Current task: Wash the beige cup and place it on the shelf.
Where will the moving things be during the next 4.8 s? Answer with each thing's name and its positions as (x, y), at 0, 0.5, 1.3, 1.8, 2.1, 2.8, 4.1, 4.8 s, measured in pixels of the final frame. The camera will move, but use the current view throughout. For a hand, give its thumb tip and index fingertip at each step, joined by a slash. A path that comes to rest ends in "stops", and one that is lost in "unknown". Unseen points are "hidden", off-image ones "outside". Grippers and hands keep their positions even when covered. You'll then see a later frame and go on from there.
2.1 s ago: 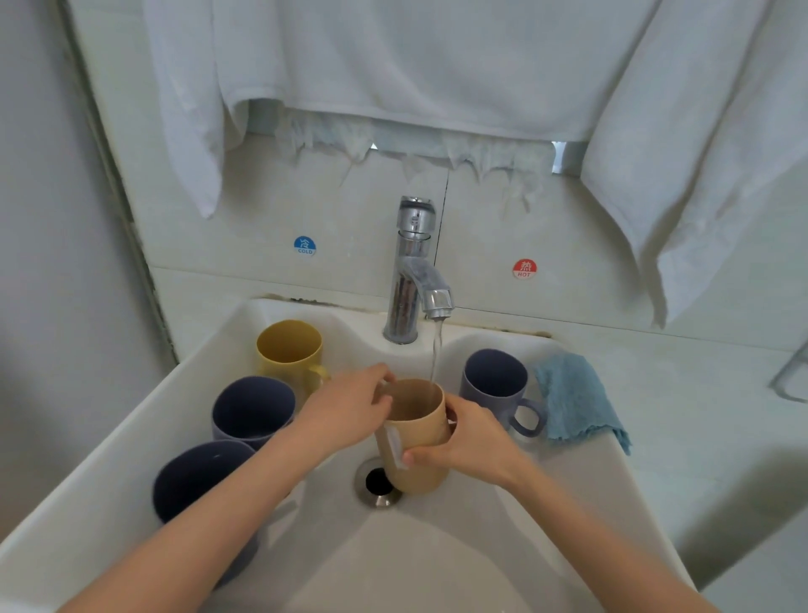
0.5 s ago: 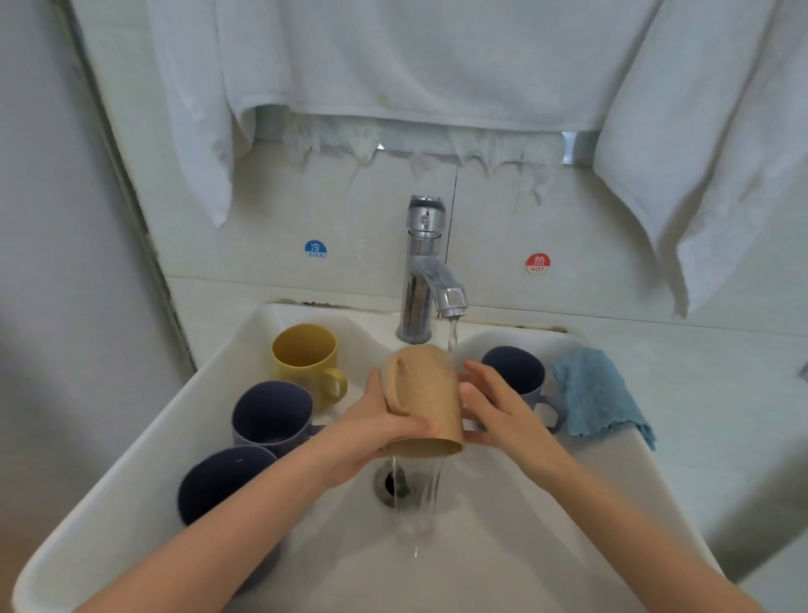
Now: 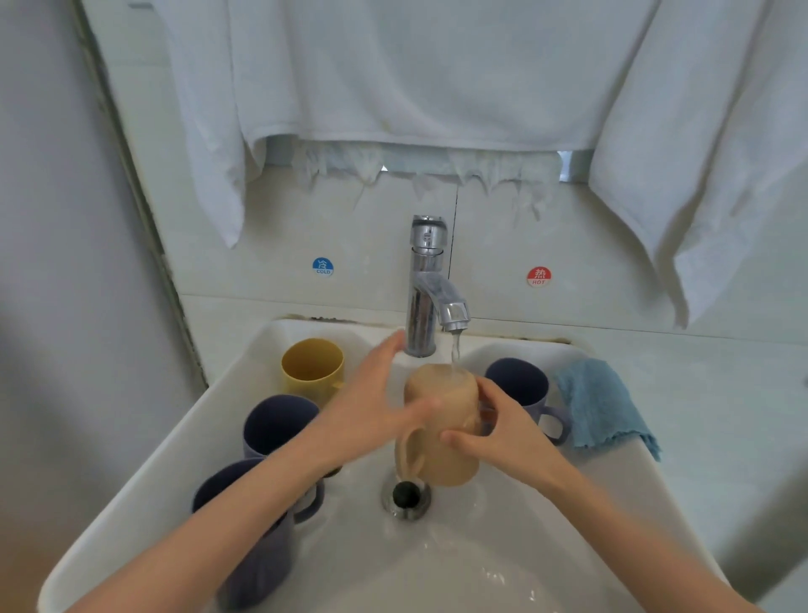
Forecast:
beige cup: (441, 423) (449, 417) (451, 437) (460, 421) (449, 427) (439, 418) (446, 421) (453, 435)
blue cloth: (602, 404) (602, 404) (602, 404) (602, 404) (602, 404) (590, 399) (511, 470) (528, 460)
left hand: (449, 401)/(413, 321) (410, 244)/(434, 194) (468, 414)/(414, 344) (473, 406)/(442, 354) (442, 395)/(428, 388) (429, 388)/(407, 374) (413, 367)/(440, 395) (432, 398)/(440, 409)
right hand: (433, 436)/(450, 377) (439, 437)/(459, 373) (440, 444)/(443, 386) (452, 435)/(456, 372) (501, 375)/(493, 346) (599, 401)/(588, 387) (447, 450)/(426, 399) (463, 487)/(447, 428)

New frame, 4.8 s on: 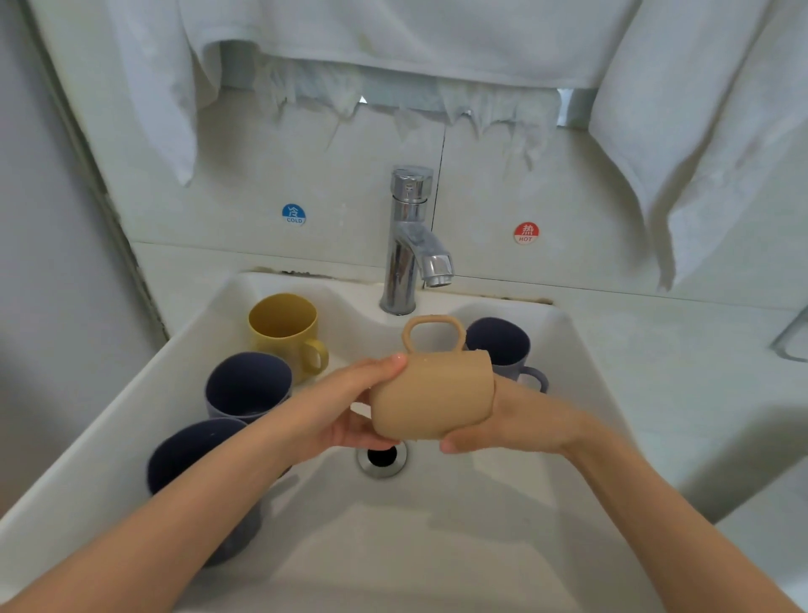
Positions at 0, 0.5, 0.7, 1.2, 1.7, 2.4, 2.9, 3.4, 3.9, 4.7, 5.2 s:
beige cup: (432, 394) (452, 385) (445, 396) (458, 378) (458, 383) (446, 388) (438, 387) (447, 386) (430, 378) (430, 387) (425, 377)
blue cloth: (512, 420) (522, 412) (523, 412) (526, 410) (525, 412) (513, 416) (516, 417) (519, 417) hidden hidden hidden
left hand: (411, 357)/(418, 369) (446, 400)/(427, 334) (432, 368)/(427, 359) (439, 398)/(425, 330) (440, 404)/(420, 310) (423, 374)/(412, 324) (420, 375)/(422, 337) (434, 418)/(438, 330) (408, 361)/(403, 313) (400, 341)/(410, 333) (413, 362)/(407, 342)
right hand: (441, 447)/(426, 388) (472, 392)/(429, 365) (451, 453)/(431, 390) (456, 356)/(436, 351) (468, 351)/(451, 349) (434, 383)/(436, 356) (435, 401)/(430, 368) (459, 354)/(427, 347) (435, 406)/(414, 360) (426, 389)/(413, 351) (434, 431)/(427, 385)

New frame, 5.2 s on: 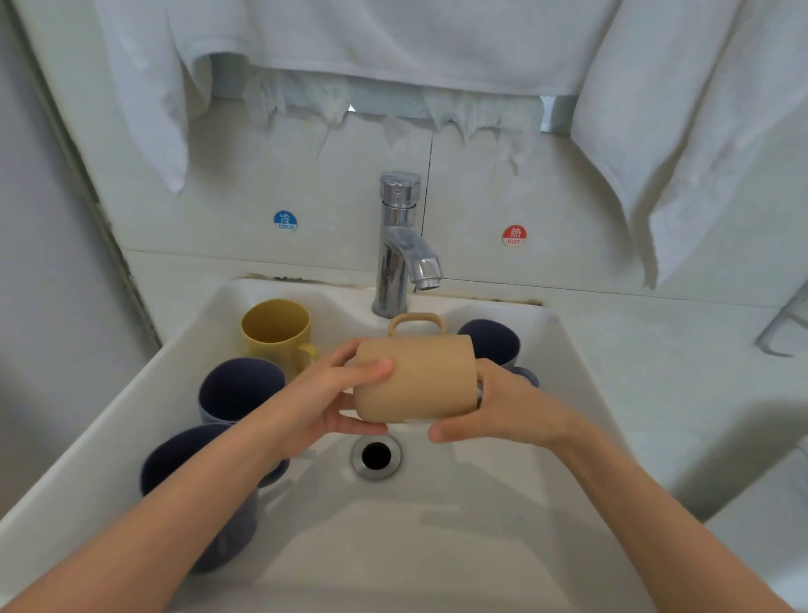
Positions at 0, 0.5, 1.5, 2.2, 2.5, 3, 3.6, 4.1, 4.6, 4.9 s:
beige cup: (415, 378) (399, 381) (398, 367) (390, 366) (395, 367) (410, 361) (391, 357) (382, 359) (388, 351) (381, 356)
blue cloth: hidden (492, 364) (415, 382) (414, 375) (443, 370) (479, 380) (450, 343) (394, 365) (388, 372) (424, 354)
left hand: (404, 364)/(399, 344) (392, 393)/(373, 339) (405, 400)/(370, 320) (404, 393)/(365, 323) (401, 389)/(366, 321) (412, 396)/(386, 323) (381, 340)/(381, 344) (362, 333)/(385, 351) (359, 330)/(402, 357) (364, 328)/(400, 360)
right hand: (425, 431)/(417, 385) (483, 373)/(483, 352) (401, 381)/(398, 351) (409, 378)/(393, 347) (428, 368)/(416, 340) (447, 352)/(449, 335) (437, 348)/(428, 300) (395, 383)/(375, 328) (371, 404)/(344, 357) (422, 344)/(422, 297)

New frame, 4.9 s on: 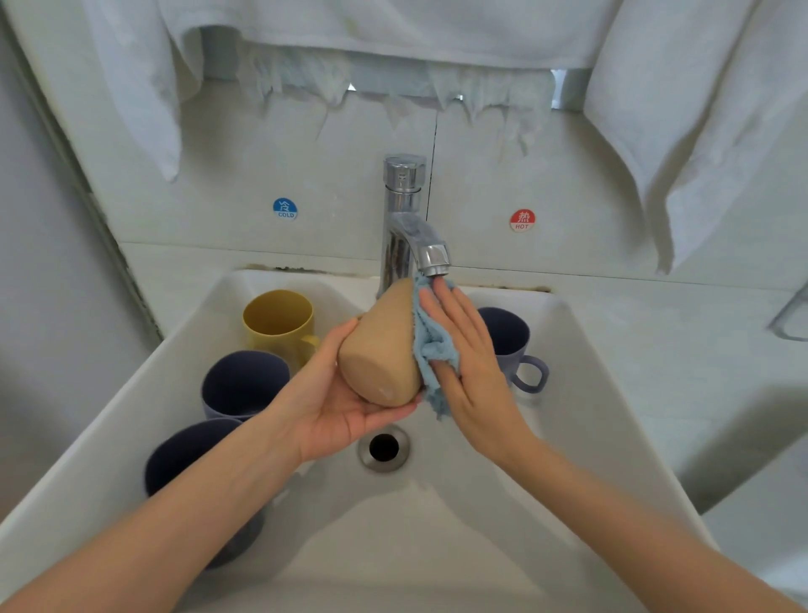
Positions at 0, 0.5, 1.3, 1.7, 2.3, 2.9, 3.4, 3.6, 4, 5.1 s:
beige cup: (388, 346) (399, 348) (420, 358) (410, 346) (414, 342) (420, 352) (420, 382) (416, 377) (412, 373) (410, 367)
blue cloth: (433, 344) (461, 356) (462, 335) (410, 359) (420, 365) (482, 356) (456, 365) (454, 358) (488, 333) (493, 348)
left hand: (369, 318)/(407, 351) (370, 326)/(413, 364) (413, 359)/(407, 370) (387, 339)/(408, 370) (384, 340)/(418, 370) (391, 344)/(419, 384) (443, 421)/(406, 334) (432, 405)/(388, 325) (418, 379)/(383, 353) (423, 356)/(404, 346)
right hand: (431, 334)/(430, 285) (455, 325)/(442, 313) (461, 314)/(450, 290) (405, 375)/(387, 316) (394, 389)/(380, 335) (477, 312)/(461, 317) (447, 332)/(438, 336) (445, 330)/(431, 317) (503, 311)/(483, 278) (498, 290)/(475, 321)

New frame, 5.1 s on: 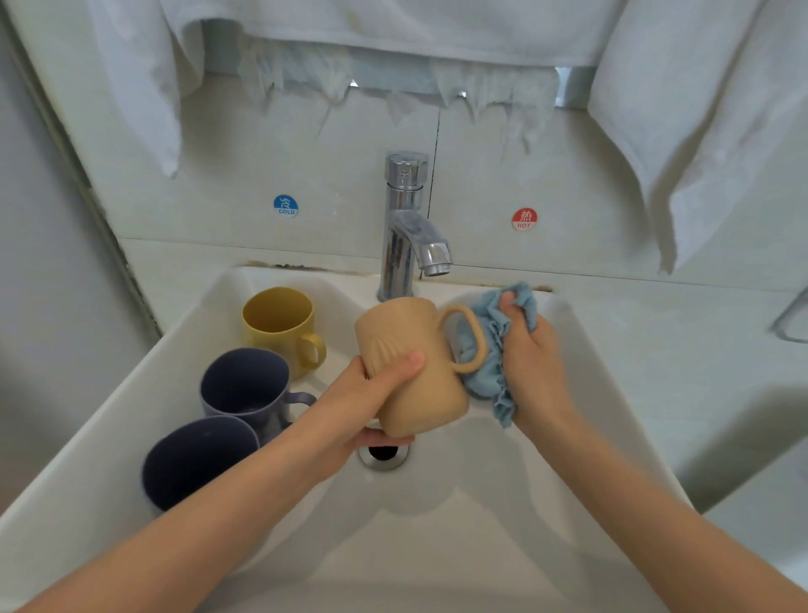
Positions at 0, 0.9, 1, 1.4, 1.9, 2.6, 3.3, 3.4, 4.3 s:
beige cup: (410, 367) (388, 354) (386, 352) (392, 355) (410, 365) (445, 422) (449, 387) (454, 381) (427, 363)
blue cloth: (495, 348) (421, 426) (426, 429) (444, 425) (491, 384) (484, 367) (513, 384) (514, 381) (498, 399)
left hand: (424, 355)/(405, 345) (415, 351)/(363, 330) (414, 355)/(361, 328) (434, 379)/(366, 322) (443, 412)/(394, 330) (456, 388)/(431, 333) (474, 429)/(443, 339) (466, 450)/(433, 347) (457, 406)/(403, 341)
right hand: (500, 289)/(476, 320) (425, 366)/(385, 390) (421, 366)/(367, 410) (427, 360)/(402, 366) (470, 323)/(445, 356) (463, 370)/(447, 363) (483, 362)/(456, 350) (490, 359)/(468, 351) (462, 318)/(461, 357)

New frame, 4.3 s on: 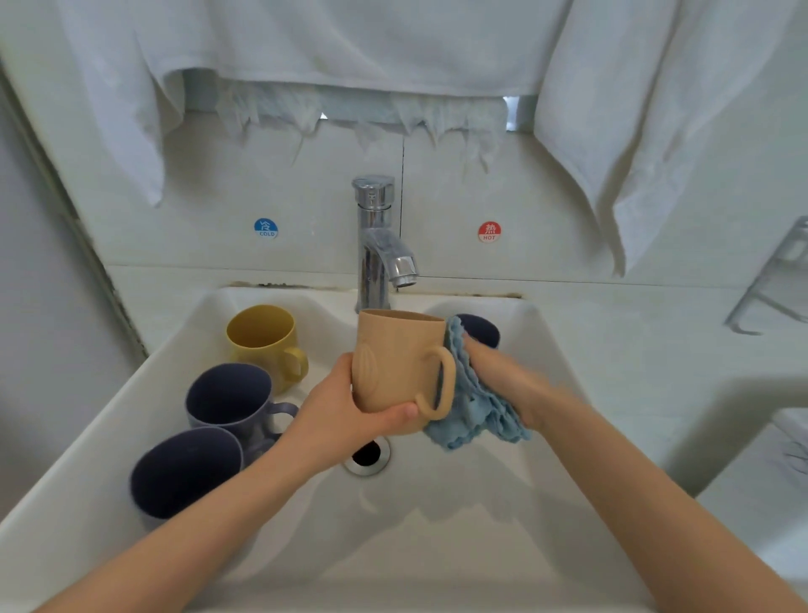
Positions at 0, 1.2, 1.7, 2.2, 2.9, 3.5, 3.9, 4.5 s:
beige cup: (399, 368) (539, 355) (531, 330) (584, 244) outside outside outside outside
blue cloth: (470, 399) (573, 397) (563, 401) stops
left hand: (427, 405)/(377, 349) (571, 397)/(506, 343) (573, 373)/(500, 325) (612, 298)/(551, 257) outside outside outside outside
right hand: (430, 324)/(435, 362) (575, 352)/(579, 344) (625, 317)/(588, 302) (604, 266)/(581, 248) outside outside outside outside

